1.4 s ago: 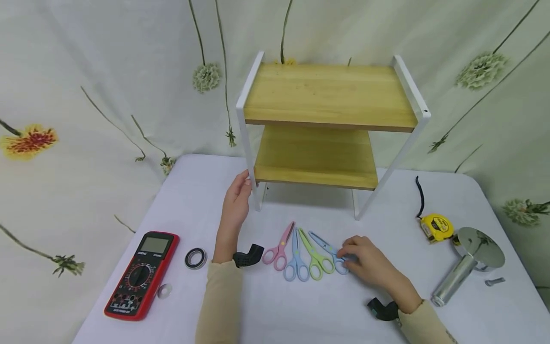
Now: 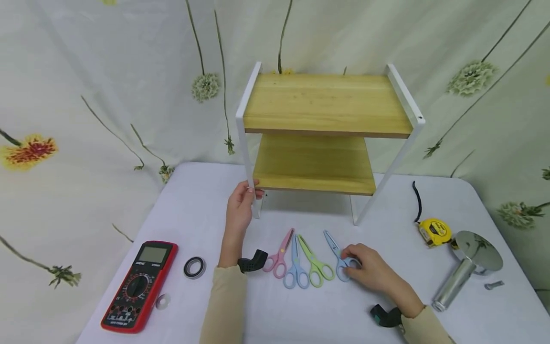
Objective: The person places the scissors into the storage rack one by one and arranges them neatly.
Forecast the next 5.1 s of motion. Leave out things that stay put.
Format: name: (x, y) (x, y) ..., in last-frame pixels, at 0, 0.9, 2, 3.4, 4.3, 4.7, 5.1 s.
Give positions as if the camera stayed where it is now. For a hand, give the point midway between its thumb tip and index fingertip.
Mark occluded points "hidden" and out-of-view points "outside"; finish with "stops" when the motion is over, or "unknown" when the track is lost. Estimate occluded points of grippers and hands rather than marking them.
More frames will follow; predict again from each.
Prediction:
light blue scissors: (339, 254) (340, 257) (301, 149) (267, 104) stops
light green scissors: (315, 262) (315, 262) (315, 262) (314, 263) (328, 264) (332, 266) (340, 262)
right hand: (332, 263) (332, 267) (285, 169) (312, 269) (322, 272) (323, 269) (330, 264)

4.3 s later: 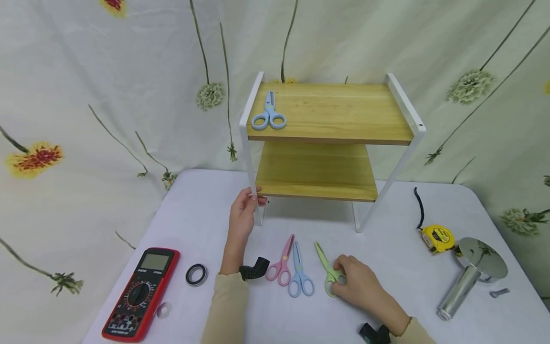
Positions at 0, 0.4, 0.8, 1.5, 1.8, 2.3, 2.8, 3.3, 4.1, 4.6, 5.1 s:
light green scissors: (330, 270) (334, 273) (343, 269) (349, 152) (327, 106) (308, 111) stops
light blue scissors: (299, 270) (299, 270) (299, 270) (299, 270) (299, 270) (299, 270) (299, 270) (299, 270) (304, 274) (308, 273) (310, 270)
right hand: (325, 278) (326, 276) (333, 270) (330, 170) (307, 121) (299, 119) (303, 120) (294, 249) (294, 279) (295, 281) (298, 277)

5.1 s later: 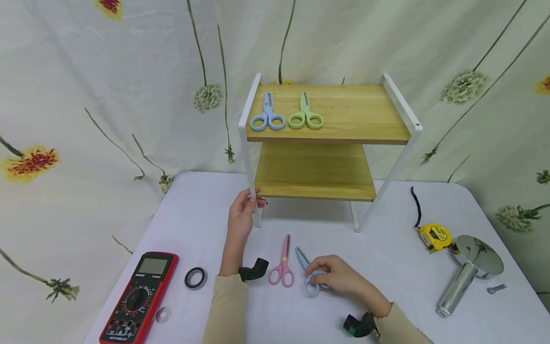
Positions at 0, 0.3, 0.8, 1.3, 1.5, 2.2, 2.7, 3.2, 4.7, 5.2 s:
light blue scissors: (310, 270) (313, 263) (319, 199) (347, 105) (350, 105) (337, 111) stops
right hand: (298, 278) (302, 267) (309, 214) (328, 116) (331, 113) (326, 115) (325, 116) (327, 115) (277, 279) (283, 274)

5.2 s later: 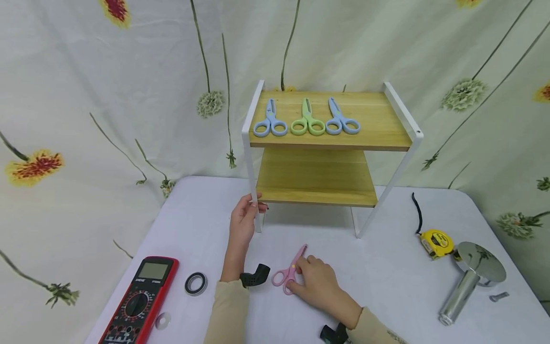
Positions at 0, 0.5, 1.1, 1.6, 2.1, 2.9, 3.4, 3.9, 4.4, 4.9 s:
pink scissors: (292, 269) (294, 269) (299, 272) (297, 277) (297, 277) (311, 266) (391, 144) (378, 115) (371, 117) (368, 117)
right hand: (284, 280) (285, 276) (290, 282) (288, 289) (287, 290) (304, 269) (377, 153) (359, 116) (355, 120) (352, 122)

